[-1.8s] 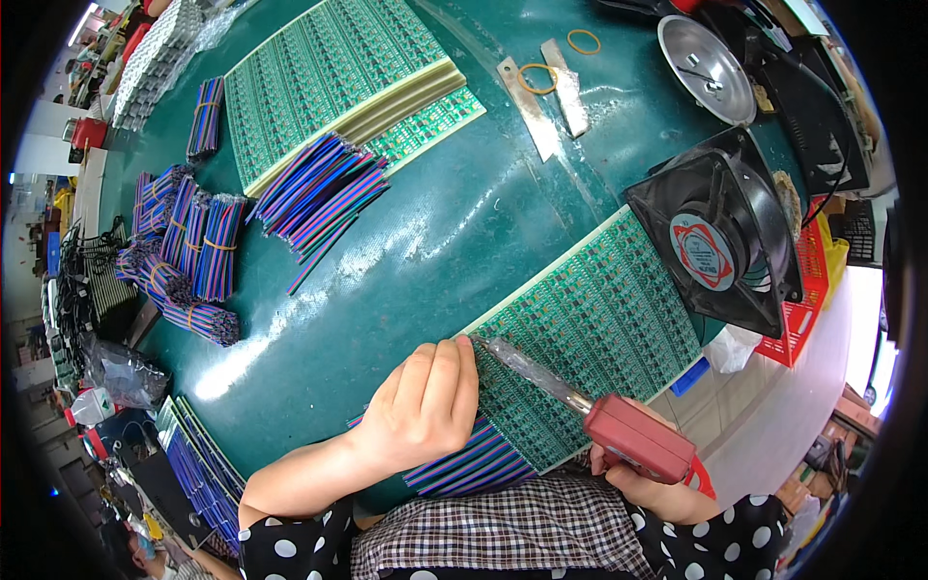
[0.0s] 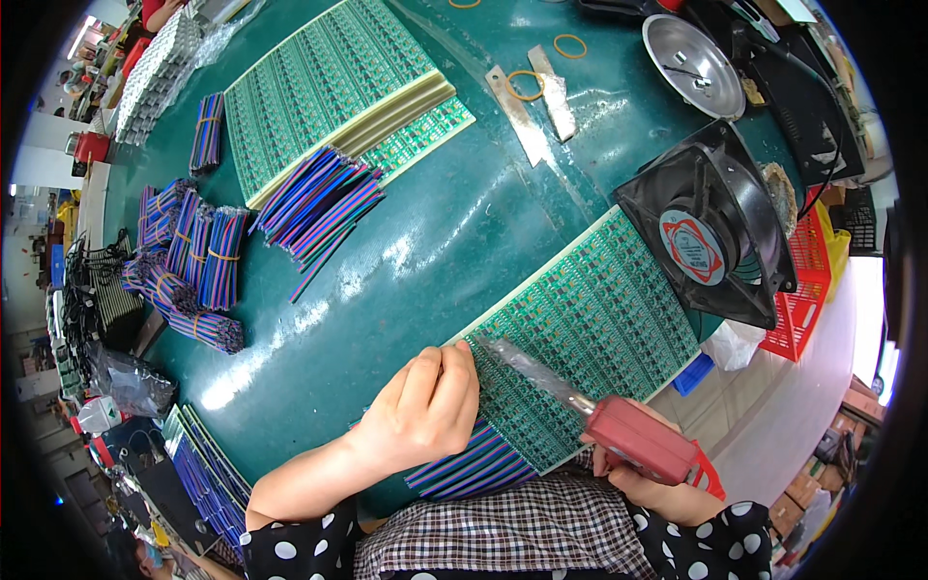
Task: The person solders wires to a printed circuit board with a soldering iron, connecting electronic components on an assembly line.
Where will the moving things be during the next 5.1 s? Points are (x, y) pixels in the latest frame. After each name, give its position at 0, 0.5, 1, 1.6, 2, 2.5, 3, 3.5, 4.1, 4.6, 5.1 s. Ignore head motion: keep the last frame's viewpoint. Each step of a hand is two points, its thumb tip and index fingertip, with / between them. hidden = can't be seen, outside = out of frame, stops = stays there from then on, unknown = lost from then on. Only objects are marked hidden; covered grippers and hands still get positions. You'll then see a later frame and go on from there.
red soldering gun: (606, 419) (600, 420) (625, 409) (634, 402) (637, 403) (640, 409) (611, 424) (601, 425) (606, 432) (614, 430) (614, 421)
blue-purple ribbon wire: hidden hidden (376, 408) (411, 382) stops
blue-purple ribbon wire: (320, 262) (320, 262) (320, 262) (343, 253) (371, 272) (389, 290) (371, 419) (375, 415) (379, 413) (379, 413) (371, 418)
left hand: (442, 369)/(458, 344) (441, 366)/(458, 345) (447, 367)/(461, 346) (340, 271)/(337, 259) (359, 283)/(356, 269) (385, 309)/(389, 290) (452, 382)/(466, 352) (452, 377)/(461, 353) (456, 374)/(461, 354) (453, 376)/(463, 353) (436, 387)/(448, 355)
right hand: (587, 476)/(602, 409) (590, 474)/(600, 413) (609, 470)/(613, 403) (636, 466)/(624, 401) (630, 469)/(636, 391) (629, 473)/(632, 397) (590, 479)/(606, 415) (585, 485)/(600, 415) (589, 490)/(603, 418) (592, 489)/(607, 420) (592, 476)/(608, 417)

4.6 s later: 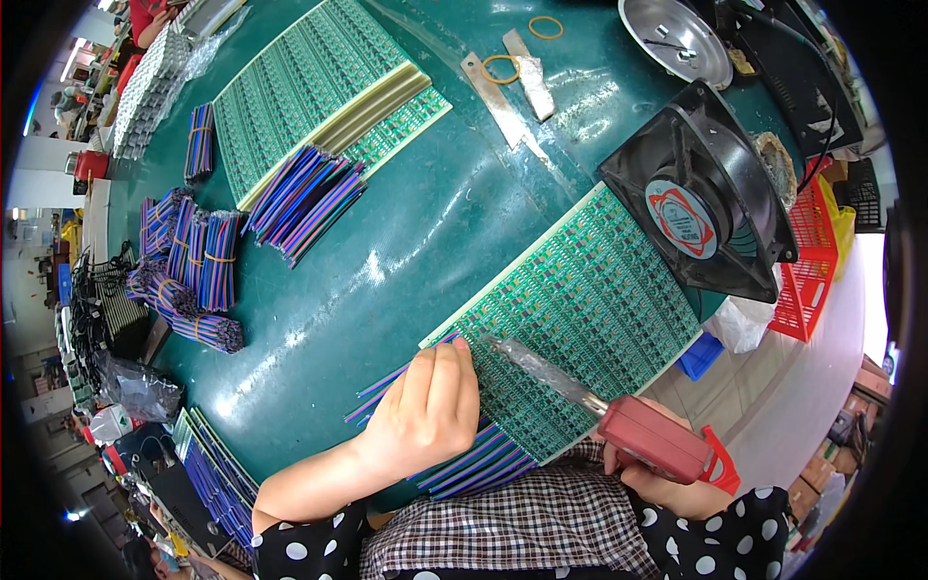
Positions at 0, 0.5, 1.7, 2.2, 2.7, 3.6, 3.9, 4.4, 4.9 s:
red soldering gun: (618, 418) (617, 408) (618, 400) (609, 403) (626, 400) (625, 395) (625, 395) (630, 397) (615, 414)
blue-purple ribbon wire: (368, 403) (393, 387) stops
blue-purple ribbon wire: hidden hidden (458, 338) (366, 420) (364, 420) hidden hidden hidden (382, 408)
blue-purple ribbon wire: hidden hidden (336, 271) (336, 271) (336, 271) (429, 352) (463, 360) (470, 363) (371, 423)
left hand: (447, 365)/(454, 341) (429, 376)/(438, 344) (449, 381)/(455, 350) (455, 378)/(460, 346) (453, 379)/(461, 346) (423, 353)/(425, 338) (452, 372)/(454, 353) (455, 380)/(460, 362) (453, 385)/(465, 354)
right hand: (596, 479)/(610, 407) (597, 465)/(611, 404) (598, 458)/(611, 398) (595, 464)/(599, 412) (608, 461)/(616, 392) (612, 462)/(617, 384) (614, 463)/(618, 383) (619, 462)/(625, 383) (598, 468)/(612, 406)

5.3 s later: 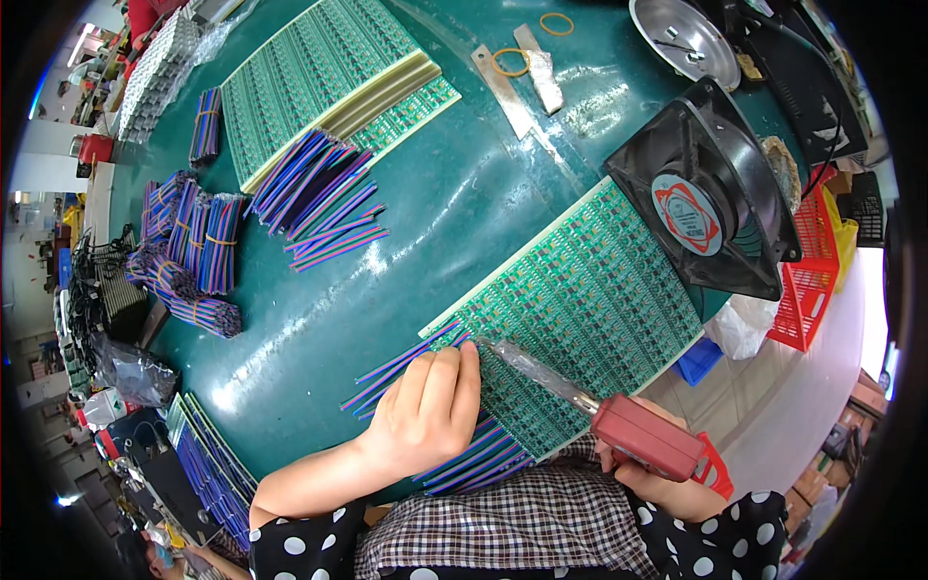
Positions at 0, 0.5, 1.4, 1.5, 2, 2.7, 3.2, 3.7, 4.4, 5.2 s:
red soldering gun: (609, 416) (607, 423) (615, 427) (612, 427) (612, 421) (601, 415) (638, 402) (635, 401) (636, 402) (626, 413)
blue-purple ribbon wire: (341, 252) (341, 252) (341, 252) (341, 252) (341, 252) (341, 252) (341, 252) (379, 234) (384, 275) (484, 362)
right hand: (592, 476)/(610, 404) (590, 483)/(608, 410) (600, 489)/(613, 413) (597, 490)/(613, 413) (595, 487)/(614, 403) (587, 477)/(606, 401) (609, 459)/(626, 393) (619, 463)/(633, 387) (610, 459)/(629, 391) (603, 473)/(621, 410)

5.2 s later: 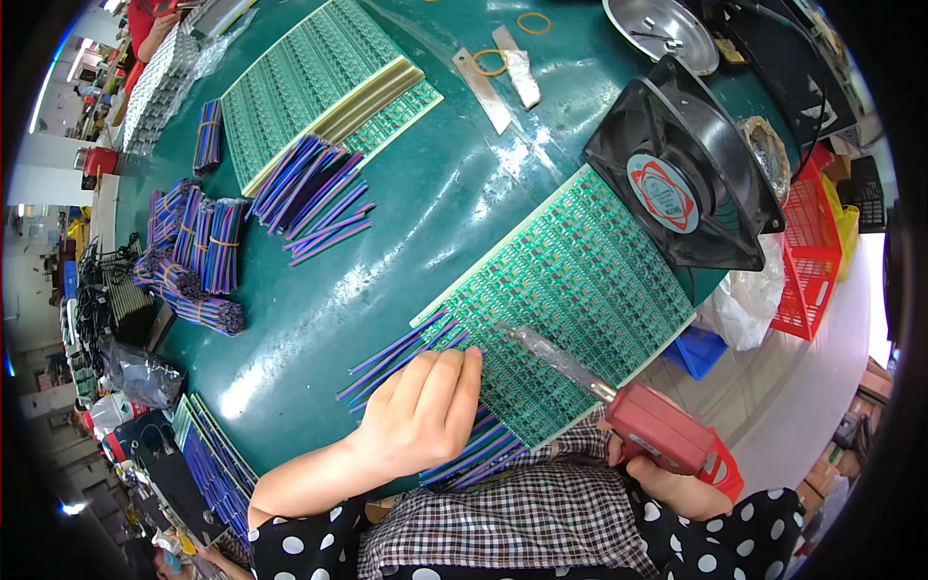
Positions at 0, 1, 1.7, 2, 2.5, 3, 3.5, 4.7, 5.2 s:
red soldering gun: (625, 405) (599, 423) (605, 420) (610, 425) (614, 424) (604, 421) (612, 414) (637, 403) (634, 400)
blue-purple ribbon wire: (477, 349) (369, 417) (371, 417) (370, 417) (370, 417) (371, 417) (371, 417) (420, 386) (420, 386)
blue-purple ribbon wire: (331, 244) (331, 244) (331, 244) (331, 244) (331, 244) (331, 244) (331, 244) (331, 244) (362, 229)
left hand: (456, 382)/(469, 348) (453, 372)/(467, 342) (455, 369)/(466, 344) (460, 363)/(462, 346) (453, 373)/(467, 345) (455, 371)/(467, 344) (462, 367)/(467, 345) (388, 281)/(394, 254) (351, 223)/(349, 212)
right hand: (604, 466)/(621, 402) (585, 483)/(611, 408) (591, 482)/(607, 411) (599, 488)/(613, 416) (603, 485)/(614, 415) (592, 484)/(610, 410) (599, 476)/(617, 402) (611, 455)/(634, 398) (608, 449)/(631, 394)

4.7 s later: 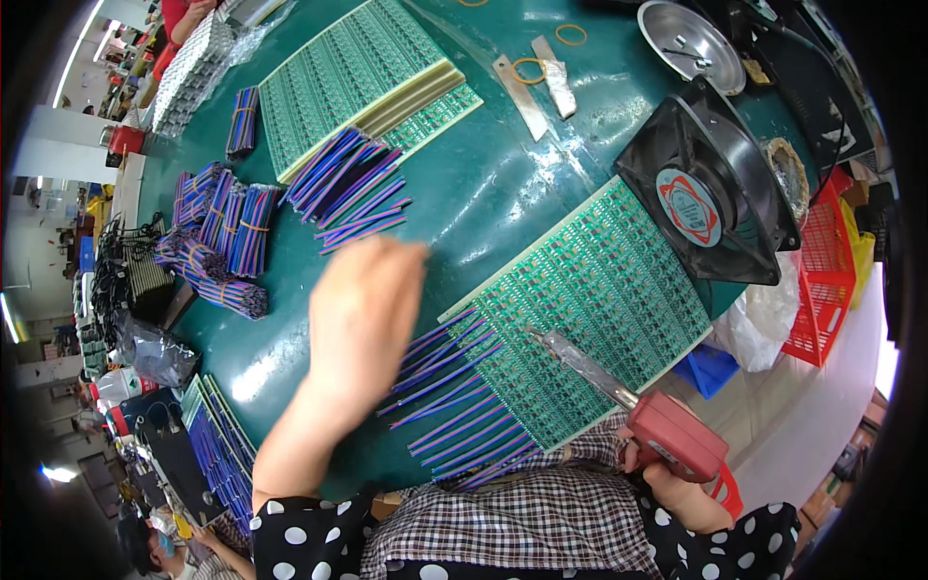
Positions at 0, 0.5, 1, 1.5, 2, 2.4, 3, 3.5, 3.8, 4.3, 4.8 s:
red soldering gun: (645, 412) (643, 409) (649, 423) (627, 431) (618, 432) (617, 440) (619, 442) (651, 425) stops
blue-purple ribbon wire: (362, 235) (386, 227) (505, 364) (385, 411) (385, 411) (386, 412) (391, 409) (398, 425) (445, 394) stops
blue-purple ribbon wire: hidden hidden (358, 239) (358, 239) (358, 239) (358, 239) (358, 239) (358, 239) (393, 223) (396, 252) (513, 376)
left hand: (411, 278)/(417, 252) (376, 220)/(374, 209) (489, 389)/(506, 368) (478, 379)/(492, 355) (475, 383)/(492, 355) (477, 385)/(494, 355) (482, 374)/(490, 360) (487, 385)/(493, 360) (380, 244)/(380, 226) (380, 264)/(384, 252) (489, 399)/(499, 373)
right hand: (617, 463)/(643, 407) (615, 457)/(640, 403) (617, 479)/(641, 415) (613, 491)/(629, 417) (603, 492)/(623, 422) (601, 502)/(627, 429) (602, 499)/(629, 429) (624, 489)/(646, 413) (634, 479)/(644, 409) (632, 479)/(641, 412) (619, 476)/(646, 416)

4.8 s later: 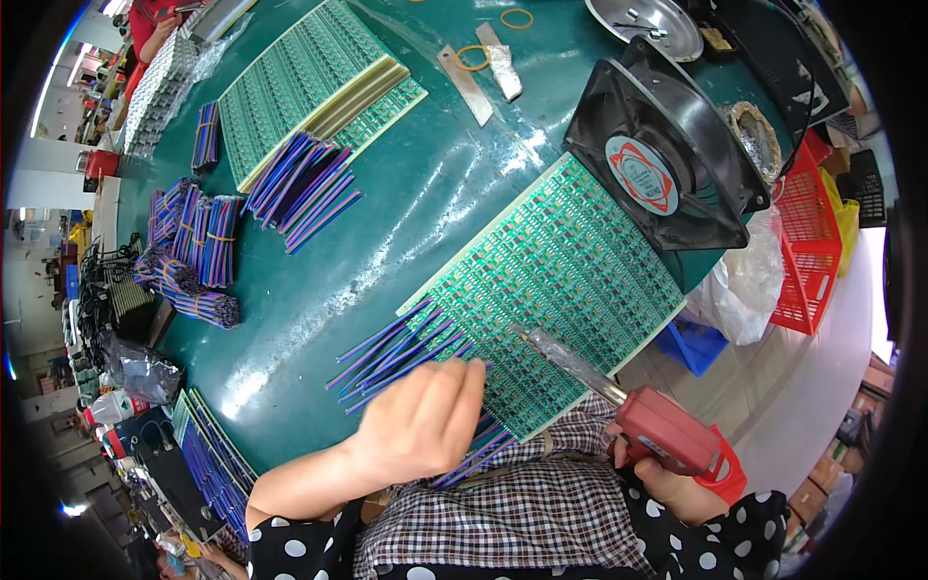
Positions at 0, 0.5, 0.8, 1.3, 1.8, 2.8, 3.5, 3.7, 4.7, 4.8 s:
red soldering gun: (635, 407) (611, 422) (610, 422) (602, 432) (607, 430) (639, 405) (636, 404) (634, 403) (624, 424) (618, 427)
blue-purple ribbon wire: (484, 364) (372, 419) (372, 418) (376, 415) (380, 414) (435, 396) stops
blue-purple ribbon wire: hidden hidden hidden hidden hidden (353, 201) (347, 201) (346, 204) (481, 355) (481, 356)
left hand: (462, 389)/(469, 362) (458, 381)/(466, 352) (461, 385)/(468, 352) (462, 378)/(468, 352) (464, 374)/(467, 356) (344, 216)/(339, 197) (334, 209)/(344, 199) (337, 211)/(345, 200) (469, 387)/(473, 362) (470, 388)/(474, 362)
right hand: (608, 461)/(631, 399) (600, 481)/(614, 409) (601, 481)/(609, 412) (588, 492)/(612, 417) (593, 490)/(611, 419) (630, 465)/(633, 394) (624, 463)/(631, 392) (622, 465)/(632, 391) (604, 479)/(622, 410) (602, 482)/(617, 410)

